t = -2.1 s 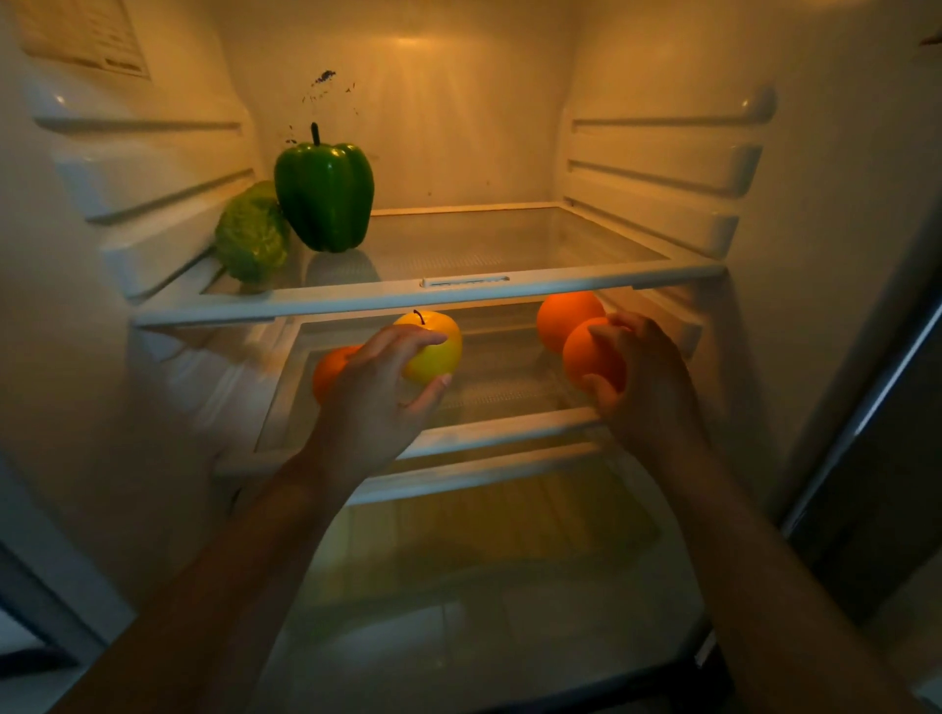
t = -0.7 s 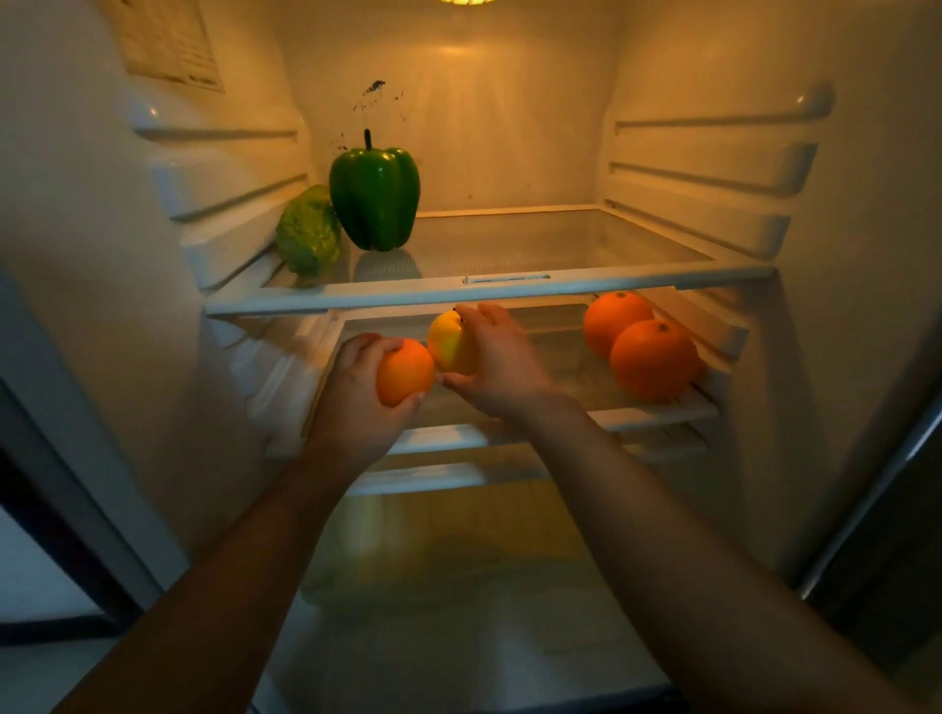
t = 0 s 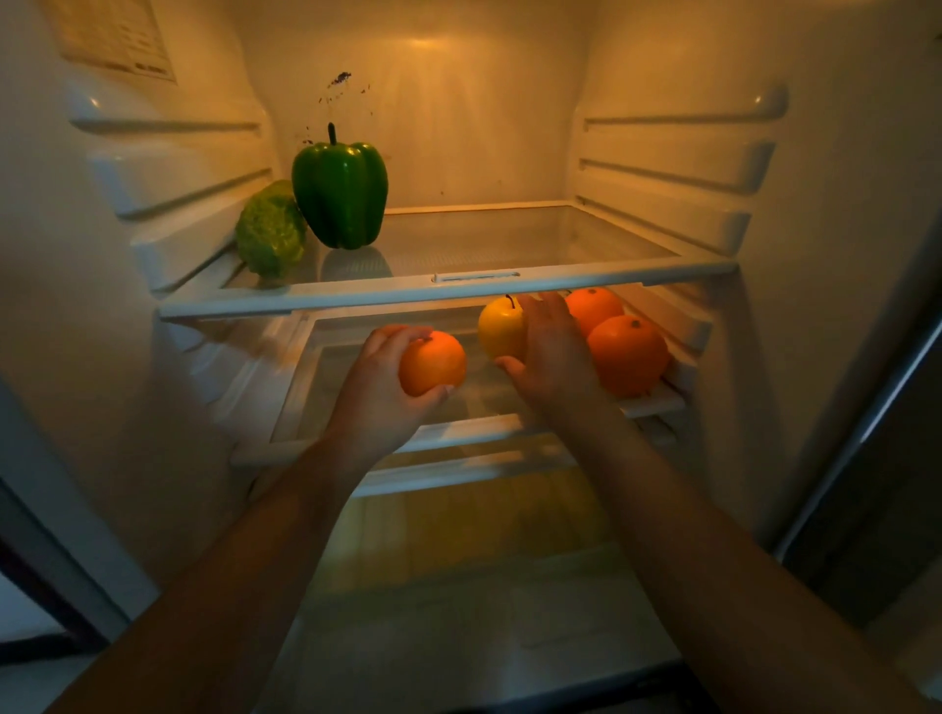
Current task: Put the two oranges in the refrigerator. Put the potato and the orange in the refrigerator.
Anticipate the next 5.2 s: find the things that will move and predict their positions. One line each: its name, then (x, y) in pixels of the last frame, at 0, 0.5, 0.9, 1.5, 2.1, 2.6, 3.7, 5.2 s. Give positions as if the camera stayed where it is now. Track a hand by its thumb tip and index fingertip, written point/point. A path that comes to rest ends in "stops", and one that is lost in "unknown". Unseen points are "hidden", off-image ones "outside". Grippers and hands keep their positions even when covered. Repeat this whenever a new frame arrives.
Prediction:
large orange: (627, 356) (623, 355) (620, 349) (625, 346) (615, 375) hidden hidden hidden
small orange: (433, 365) (535, 370) (539, 354) (544, 358) (529, 380) hidden hidden hidden
left hand: (453, 385)/(432, 325) (542, 409)/(535, 346) (554, 389)/(534, 331) (558, 387)/(534, 328) (521, 639)/(525, 556) outside unknown
right hand: (499, 357)/(518, 291) (611, 384)/(627, 328) (608, 382)/(618, 322) (615, 389)/(624, 331) outside/(631, 626) outside unknown

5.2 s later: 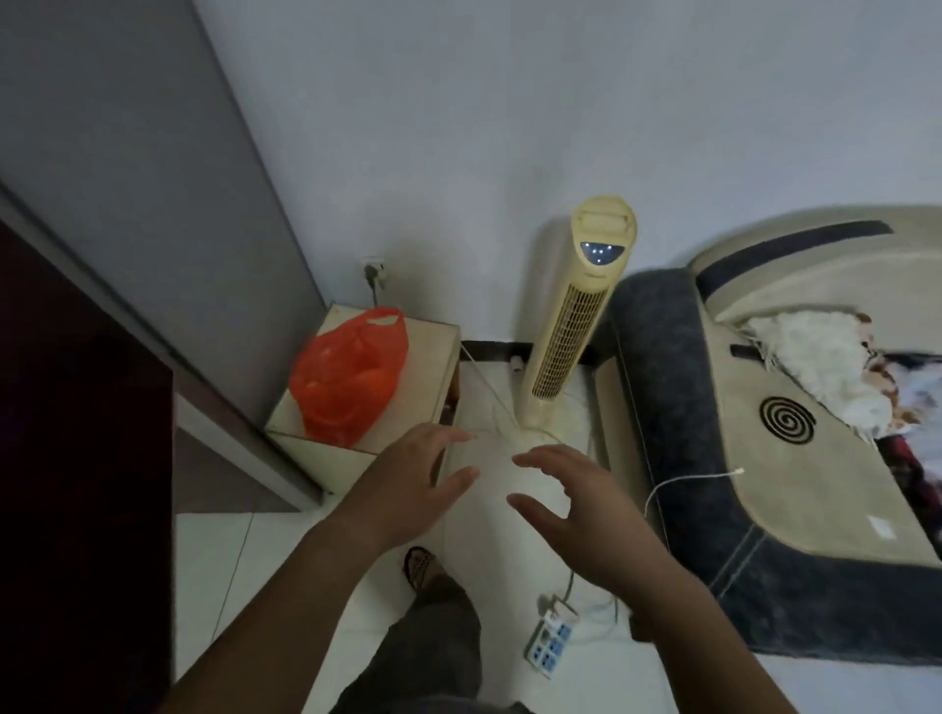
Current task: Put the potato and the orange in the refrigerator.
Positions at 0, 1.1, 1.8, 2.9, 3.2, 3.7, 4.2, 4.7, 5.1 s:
orange with green stem spot: hidden (358, 363) (364, 385) (338, 350) (337, 352) (337, 346) (340, 306) (302, 317) (268, 420)
potato: hidden (311, 381) (311, 381) (311, 381) (306, 378) (307, 379) (281, 320) (244, 353) (267, 470)
left hand: (481, 464)/(475, 424) (350, 377)/(343, 361) (346, 386)/(340, 384) (311, 406)/(286, 393) (312, 374)/(296, 365) (326, 377)/(299, 370) (308, 322)/(272, 310) (268, 351)/(205, 344) (276, 450)/(191, 491)
right hand: (505, 496)/(504, 453) (360, 353)/(353, 351) (367, 386)/(347, 379) (350, 360)/(328, 339) (341, 361)/(324, 342) (342, 358)/(325, 335) (343, 323)/(337, 293) (318, 333)/(281, 297) (299, 430)/(223, 415)

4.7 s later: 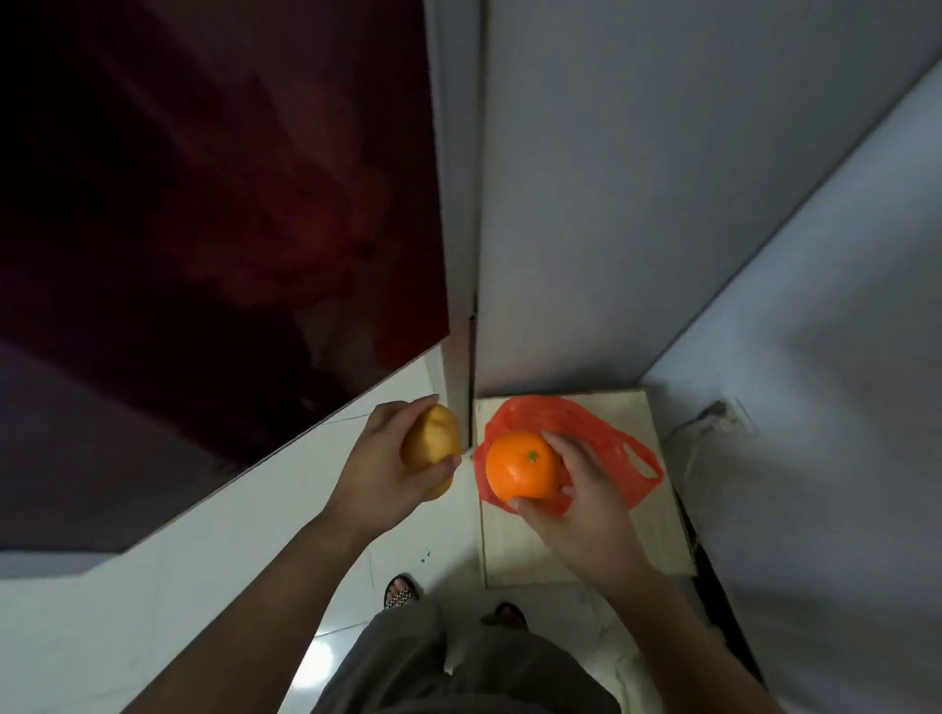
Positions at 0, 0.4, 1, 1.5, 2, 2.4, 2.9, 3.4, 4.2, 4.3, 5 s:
orange with green stem spot: (523, 468) (356, 521) outside outside outside outside outside outside outside outside outside
potato: (431, 446) (268, 582) outside outside outside outside outside outside outside outside outside
left hand: (456, 457)/(439, 391) (308, 564)/(246, 505) outside outside outside outside outside outside outside outside outside
right hand: (510, 497)/(542, 424) (354, 564)/(351, 469) outside outside outside outside (14, 21)/outside outside outside outside outside

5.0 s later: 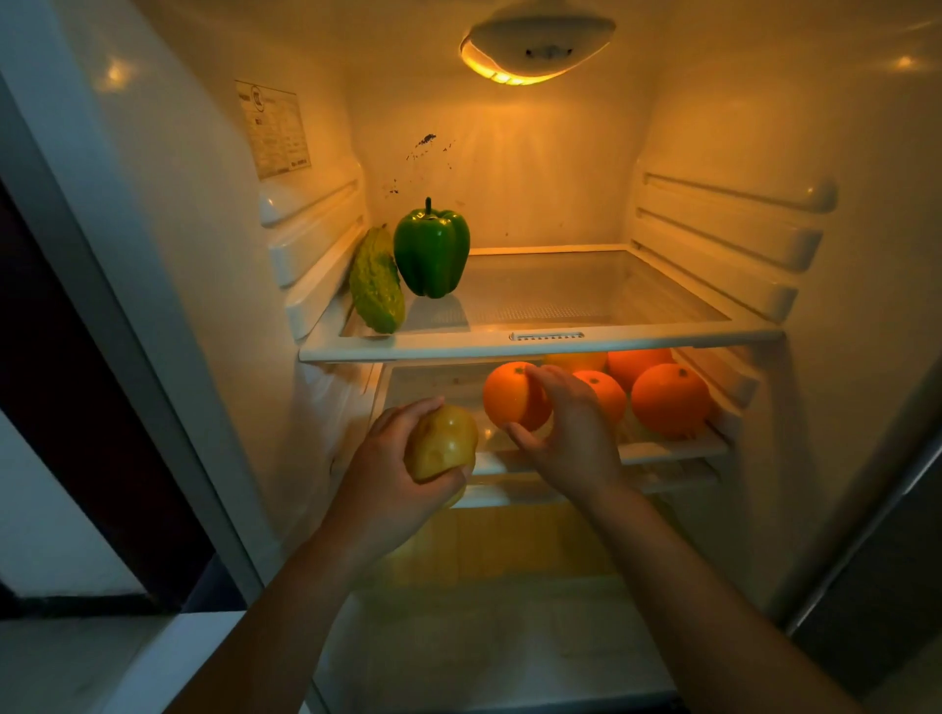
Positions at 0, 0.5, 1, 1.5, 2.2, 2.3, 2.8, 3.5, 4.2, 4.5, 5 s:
potato: (442, 448) (445, 445) (517, 379) (515, 284) (513, 274) (524, 267) (525, 244) (517, 253) (520, 273) (520, 273) hidden
left hand: (469, 468)/(447, 395) (478, 469)/(454, 390) (551, 428)/(534, 305) (433, 299)/(409, 247) (431, 252)/(408, 194) (448, 230)/(421, 175) (455, 251)/(426, 181) (455, 238)/(406, 174) (525, 478)/(508, 398) (530, 705)/(532, 611) outside
right hand: (505, 427)/(526, 365) (516, 420)/(538, 373) (534, 378)/(525, 329) (504, 291)/(525, 230) (499, 276)/(521, 236) (507, 270)/(530, 230) (509, 243)/(524, 202) (495, 268)/(513, 206) (599, 467)/(603, 416) outside/(611, 647) outside

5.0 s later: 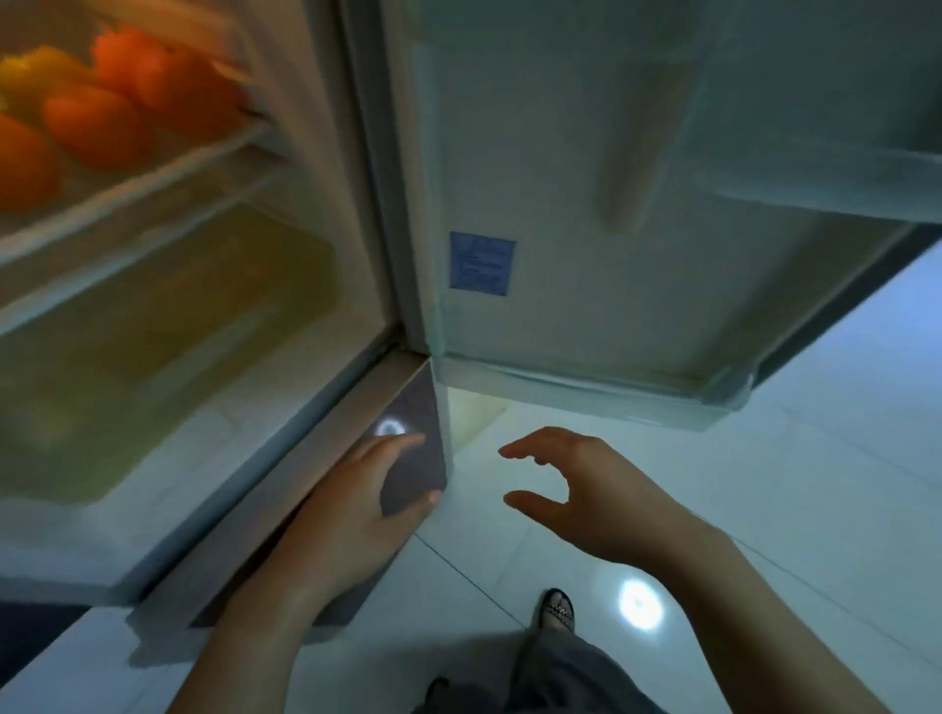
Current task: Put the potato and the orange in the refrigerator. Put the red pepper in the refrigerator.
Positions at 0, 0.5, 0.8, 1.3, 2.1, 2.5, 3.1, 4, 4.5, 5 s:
red plastic bag: hidden hidden hidden (434, 325) (434, 325) (434, 325) (434, 325) (426, 321) (416, 312) (413, 301)
left hand: (444, 484)/(432, 417) (818, 505)/(801, 453) outside (927, 301)/(896, 283) (720, 179)/(688, 179) (599, 179)/(573, 184) (470, 244)/(450, 253) (441, 318)/(445, 347) (428, 312)/(418, 334) (426, 294)/(396, 287)
right hand: (501, 491)/(489, 438) (930, 521)/(901, 476) outside outside (741, 165)/(714, 168) (614, 166)/(593, 170) (478, 218)/(463, 228) (441, 291)/(429, 311) (420, 282)/(409, 298) (420, 277)/(408, 291)

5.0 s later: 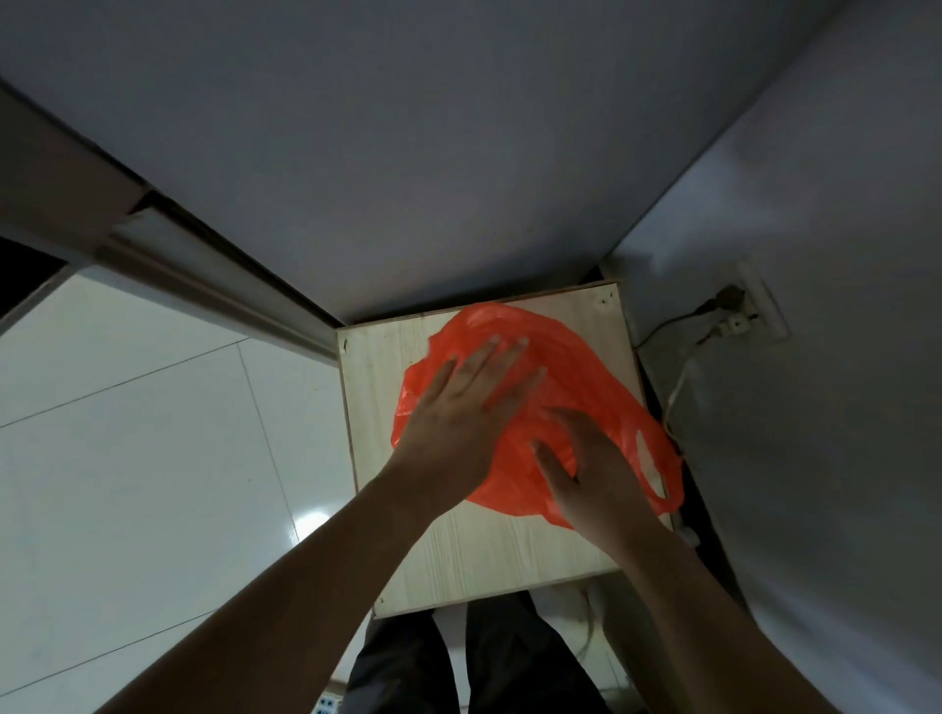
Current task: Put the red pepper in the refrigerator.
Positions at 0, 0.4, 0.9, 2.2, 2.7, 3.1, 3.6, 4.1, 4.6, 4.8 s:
red bell pepper: hidden (460, 423) (449, 422) (471, 458) outside hidden hidden hidden hidden hidden
red plastic bag: (533, 412) (518, 409) (505, 402) (465, 399) (465, 399) (465, 399) hidden hidden hidden hidden
left hand: (500, 434)/(537, 366) (445, 467)/(444, 425) (424, 473)/(425, 414) (367, 496)/(338, 405) unknown
right hand: (533, 439)/(537, 403) (497, 430)/(500, 394) (434, 433)/(441, 410) (463, 513)/(478, 389) outside unknown

